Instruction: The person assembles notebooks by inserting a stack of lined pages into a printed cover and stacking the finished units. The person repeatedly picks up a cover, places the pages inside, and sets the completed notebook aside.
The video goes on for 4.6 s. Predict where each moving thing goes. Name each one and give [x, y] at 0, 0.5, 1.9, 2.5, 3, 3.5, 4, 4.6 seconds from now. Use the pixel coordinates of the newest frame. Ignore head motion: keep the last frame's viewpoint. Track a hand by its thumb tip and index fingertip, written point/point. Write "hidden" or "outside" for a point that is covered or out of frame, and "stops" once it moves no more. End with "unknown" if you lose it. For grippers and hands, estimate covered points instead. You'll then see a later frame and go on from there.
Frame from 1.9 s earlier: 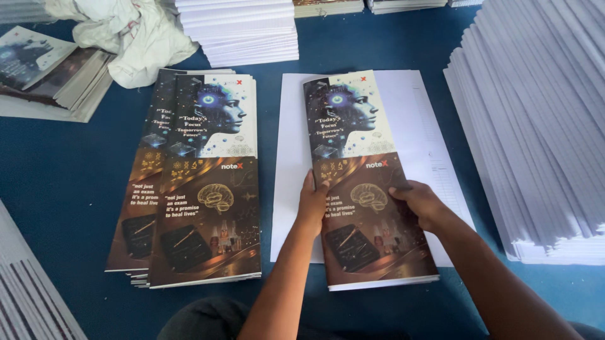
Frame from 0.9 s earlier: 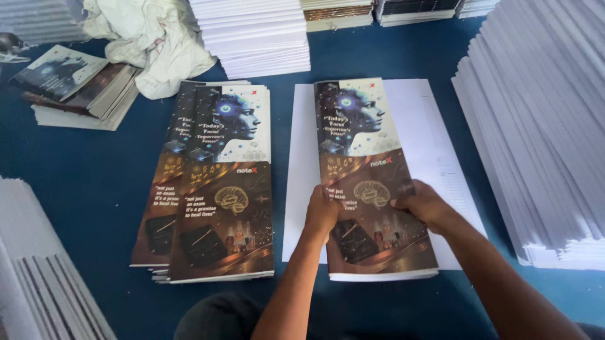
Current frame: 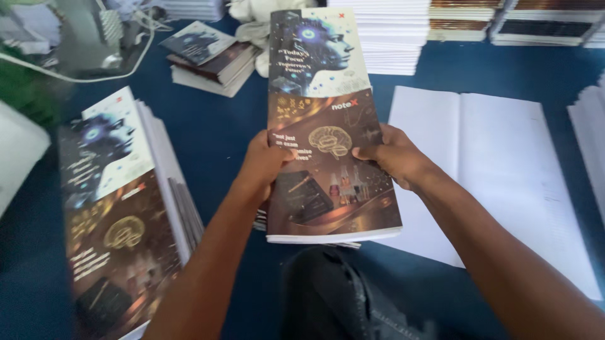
assembled notebook with printed cover: [323, 123] [180, 148] [104, 212] [108, 212] [100, 210] [101, 208] [105, 210] [112, 207]
left hand: [294, 153]/[289, 130] [168, 182]/[164, 165] [93, 243]/[83, 242] [107, 243]/[82, 253] [114, 235]/[82, 186] [118, 218]/[98, 177] [118, 219]/[103, 179] [121, 188]/[114, 179]
right hand: [355, 151]/[355, 136] [234, 164]/[233, 144] [158, 225]/[170, 203] [153, 229]/[174, 199] [153, 235]/[159, 187] [151, 232]/[159, 186] [151, 234]/[159, 188] [241, 170]/[234, 140]

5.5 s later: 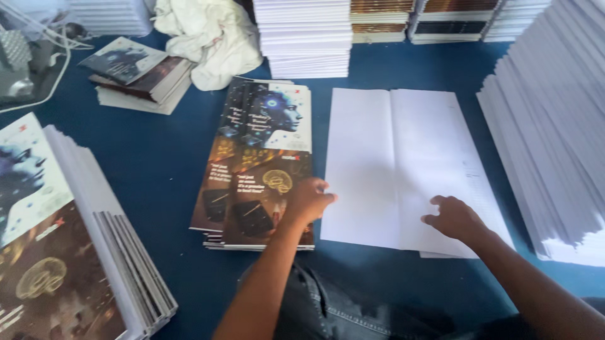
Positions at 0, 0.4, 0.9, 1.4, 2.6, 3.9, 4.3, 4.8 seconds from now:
white folded index sheet: [397, 168] [395, 168] [394, 167] [398, 167] [402, 169] [427, 157] stops
left hand: [334, 197]/[324, 186] [340, 213]/[318, 197] [342, 209]/[326, 197] [352, 207]/[343, 209] [361, 202]/[355, 198] [442, 197]/[438, 197] [550, 194]/[543, 197] outside
right hand: [424, 219]/[435, 202] [439, 230]/[474, 224] [439, 231]/[476, 222] [447, 228]/[466, 221] [578, 139]/[598, 121] outside outside outside

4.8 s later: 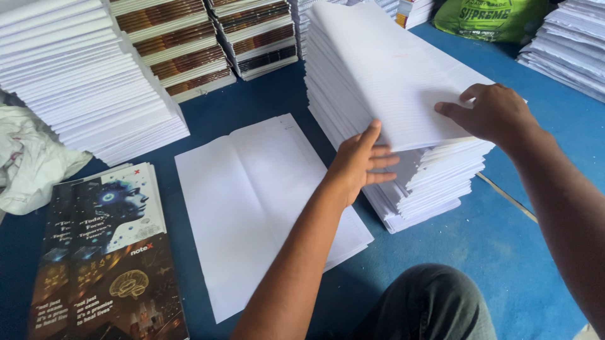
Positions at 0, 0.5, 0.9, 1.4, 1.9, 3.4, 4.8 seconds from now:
white folded index sheet: [260, 208] [260, 208] [260, 208] [260, 208] [260, 208] [223, 215] [256, 208]
folded bundle of lined pages: [402, 80] [379, 87] [362, 101] [341, 132] [318, 159] [291, 191] [321, 223]
left hand: [377, 123]/[375, 136] [353, 138]/[358, 141] [320, 158]/[324, 158] [292, 208]/[294, 200] [247, 252]/[240, 255] [216, 251]/[207, 253] [217, 232]/[218, 232]
right hand: [436, 112]/[465, 102] [432, 117]/[456, 130] [396, 127]/[393, 141] [347, 152]/[358, 146] [325, 179]/[329, 158] [298, 205]/[304, 193] [285, 209]/[289, 203]

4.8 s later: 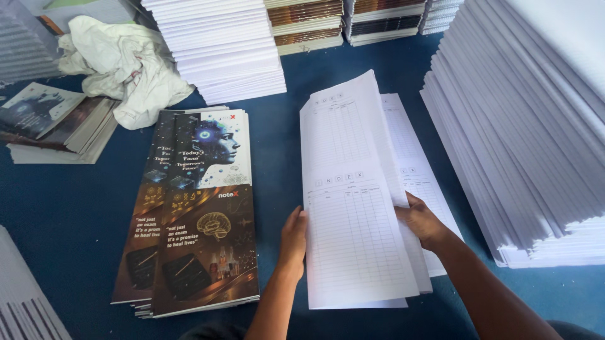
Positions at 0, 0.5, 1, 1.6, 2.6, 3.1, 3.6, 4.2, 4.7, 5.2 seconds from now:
white folded index sheet: [352, 194] [353, 197] [345, 199] [340, 200] [340, 199] [340, 201] [335, 201] [333, 199] [346, 195] [357, 178]
left hand: [307, 207]/[302, 205] [301, 207]/[310, 206] [297, 205]/[300, 196] [293, 201]/[292, 190] [293, 199]/[289, 191] [294, 202]/[306, 203] [302, 209]/[307, 204] [301, 205]/[305, 198] [308, 199]/[316, 194] [330, 185]/[331, 180]
right hand: [385, 204]/[385, 197] [383, 202]/[379, 198] [371, 208]/[368, 198] [368, 214]/[365, 200] [366, 215]/[367, 200] [367, 217]/[365, 207] [364, 222]/[360, 208] [363, 216]/[365, 205] [399, 214]/[374, 187] [417, 175]/[393, 182]

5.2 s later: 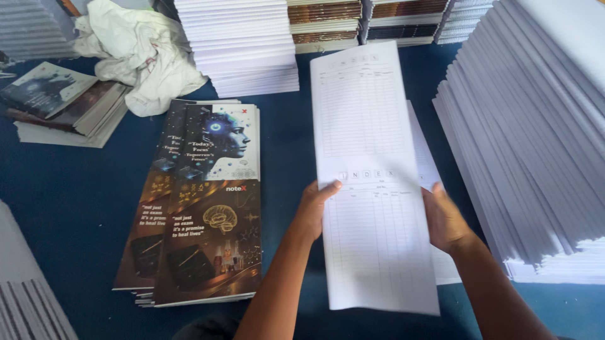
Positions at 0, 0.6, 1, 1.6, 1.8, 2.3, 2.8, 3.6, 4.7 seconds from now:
white folded index sheet: [369, 179] [368, 205] [366, 201] [365, 202] [367, 198] [378, 197] [375, 198] [368, 190] [372, 184]
printed noteX cover: [212, 196] [212, 196] [212, 196] [212, 196] [212, 196] [212, 196] [223, 195] [269, 191] [321, 193]
printed noteX cover: hidden hidden hidden hidden hidden hidden [169, 204] [212, 200] [212, 200]
left hand: [342, 184]/[343, 179] [341, 201]/[342, 202] [337, 227]/[338, 227] [338, 229]/[341, 227] [338, 223]/[342, 221] [271, 205]/[257, 193] [274, 227]/[239, 201] [308, 208]/[294, 197] [281, 197]/[279, 181]
right hand: [433, 180]/[405, 186] [389, 221]/[395, 215] [388, 212]/[394, 204] [383, 217]/[389, 207] [385, 212]/[389, 196] [394, 215]/[399, 199] [393, 215]/[397, 200] [386, 208]/[389, 194] [364, 215]/[362, 201]

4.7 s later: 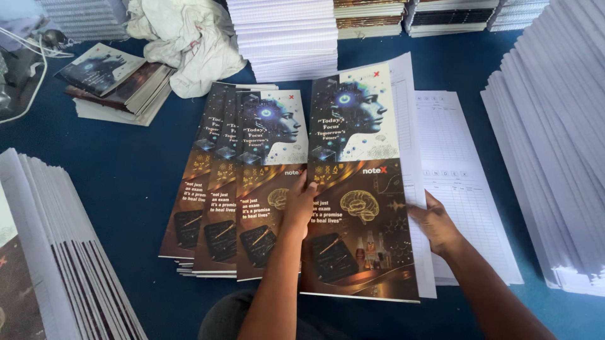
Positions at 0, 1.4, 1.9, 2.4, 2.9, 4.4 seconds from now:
printed noteX cover: [357, 181] [372, 176] [378, 173] [379, 172] [380, 175] [374, 192]
left hand: [316, 183]/[314, 168] [324, 181]/[319, 164] [328, 180]/[324, 163] [340, 183]/[324, 164] [348, 197]/[332, 163] [346, 226]/[344, 219]
right hand: [401, 206]/[398, 192] [406, 203]/[403, 186] [403, 215]/[400, 202] [414, 214]/[415, 203] [408, 210]/[404, 196] [398, 217]/[397, 221]

